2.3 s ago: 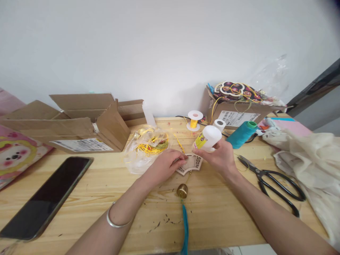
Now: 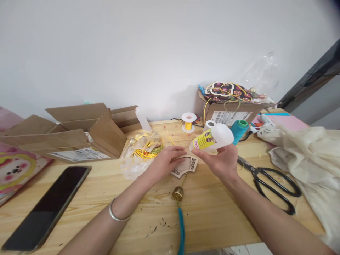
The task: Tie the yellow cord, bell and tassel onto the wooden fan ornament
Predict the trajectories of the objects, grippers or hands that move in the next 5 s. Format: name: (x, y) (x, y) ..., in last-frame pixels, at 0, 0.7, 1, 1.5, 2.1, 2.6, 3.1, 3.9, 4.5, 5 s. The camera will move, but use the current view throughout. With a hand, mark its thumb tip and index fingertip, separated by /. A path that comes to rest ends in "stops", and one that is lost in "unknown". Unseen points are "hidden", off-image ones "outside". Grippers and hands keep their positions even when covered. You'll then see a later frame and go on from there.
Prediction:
left hand: (184, 159)/(188, 154) (185, 175)/(188, 161) (186, 173)/(189, 159) (185, 173)/(189, 158) (182, 169)/(186, 158) (122, 146)/(121, 158) (134, 157)/(138, 156) (139, 152)/(142, 153) stops

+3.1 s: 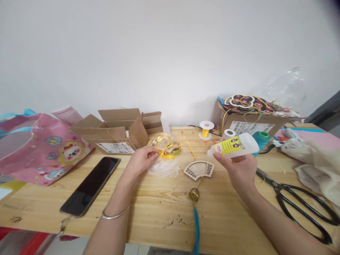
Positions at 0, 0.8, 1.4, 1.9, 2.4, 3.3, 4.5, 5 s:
white glue bottle with yellow label: (236, 146) (233, 145) (234, 144) (231, 145) (229, 144) (220, 146) (213, 148) (213, 148)
left hand: (157, 154)/(159, 154) (160, 151)/(162, 152) (161, 151)/(159, 154) (159, 152)/(160, 153) (161, 151)/(158, 153) (198, 170)/(200, 168) stops
right hand: (213, 153)/(218, 148) (213, 153)/(219, 145) (214, 151)/(218, 144) (212, 152)/(216, 148) (210, 151)/(216, 146) (204, 154)/(212, 148) (201, 157)/(207, 150) (200, 157)/(207, 151)

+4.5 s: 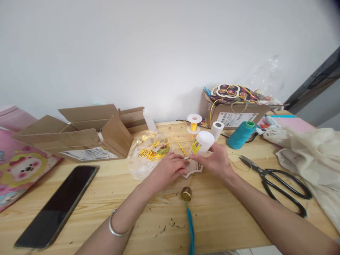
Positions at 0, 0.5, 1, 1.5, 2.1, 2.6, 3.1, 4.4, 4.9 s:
white glue bottle with yellow label: (202, 143) (202, 143) (202, 142) (202, 142) (203, 142) (212, 139) (217, 139) (218, 138) (219, 137)
left hand: (188, 170)/(191, 167) (189, 170)/(191, 168) (188, 170)/(191, 167) (189, 170)/(191, 166) (189, 170)/(191, 167) (189, 164)/(189, 164) (192, 159)/(195, 157) (188, 174)/(193, 161) (185, 167)/(190, 154)
right hand: (190, 155)/(196, 146) (190, 154)/(196, 147) (190, 154)/(196, 147) (190, 153)/(195, 145) (191, 153)/(196, 145) (197, 148)/(203, 143) (199, 149)/(206, 143) stops

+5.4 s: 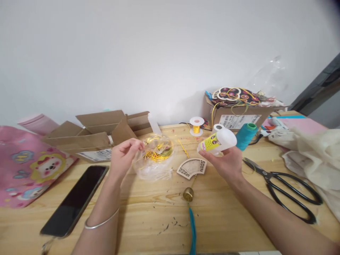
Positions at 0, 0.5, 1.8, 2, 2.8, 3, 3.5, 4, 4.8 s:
white glue bottle with yellow label: (218, 141) (217, 143) (216, 142) (213, 142) (208, 143) (206, 144) stops
left hand: (139, 143)/(142, 152) (147, 159)/(149, 160) (147, 152)/(145, 151) (154, 152)/(152, 150) (184, 171)/(184, 175) (184, 171)/(184, 176) stops
right hand: (200, 150)/(205, 146) (198, 151)/(204, 148) (199, 151)/(205, 146) (197, 152)/(204, 146) (193, 154)/(199, 147) stops

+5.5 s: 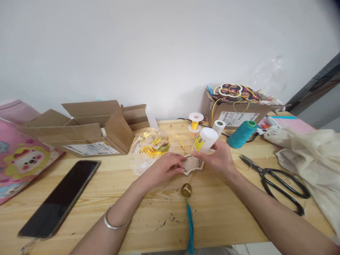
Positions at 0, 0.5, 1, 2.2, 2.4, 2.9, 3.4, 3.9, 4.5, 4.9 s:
white glue bottle with yellow label: (205, 141) (204, 140) (203, 141) (217, 135) (218, 135) (217, 135) (218, 135) (220, 135) (216, 138) (217, 136)
left hand: (186, 170)/(183, 173) (186, 170)/(183, 173) (185, 170)/(183, 173) (192, 160)/(193, 160) (190, 156)/(195, 155) (187, 172)/(191, 160) (188, 173)/(192, 161) (177, 162)/(183, 154) (143, 144)/(144, 143) (143, 153)/(146, 151)
right hand: (192, 152)/(198, 145) (192, 152)/(198, 145) (191, 153)/(197, 146) (200, 145)/(207, 140) stops

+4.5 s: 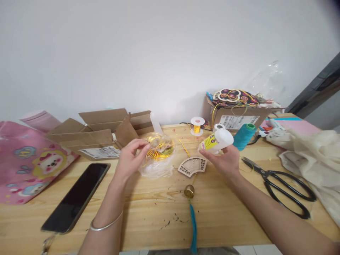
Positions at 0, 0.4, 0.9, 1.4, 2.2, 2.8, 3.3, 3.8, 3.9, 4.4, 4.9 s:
white glue bottle with yellow label: (216, 141) (217, 139) (216, 141) (215, 141) (216, 141) (218, 139) (211, 140) (219, 137) (219, 136) (211, 141) (208, 144)
left hand: (149, 147)/(150, 147) (149, 155)/(151, 154) (144, 154)/(145, 154) (146, 159)/(146, 161) (147, 157)/(146, 159) (158, 151)/(158, 148) (172, 160)/(170, 162) (171, 155)/(169, 160) (174, 161)/(172, 162) (179, 165)/(178, 170) (181, 167)/(181, 167)
right hand: (200, 149)/(207, 145) (201, 148)/(208, 143) (200, 149)/(208, 143) (199, 149)/(207, 145) (200, 149)/(207, 144) (201, 148)/(209, 142) (198, 151)/(204, 144) (203, 148)/(210, 142) (203, 149)/(209, 143) (197, 151)/(203, 144) (195, 154)/(201, 149)

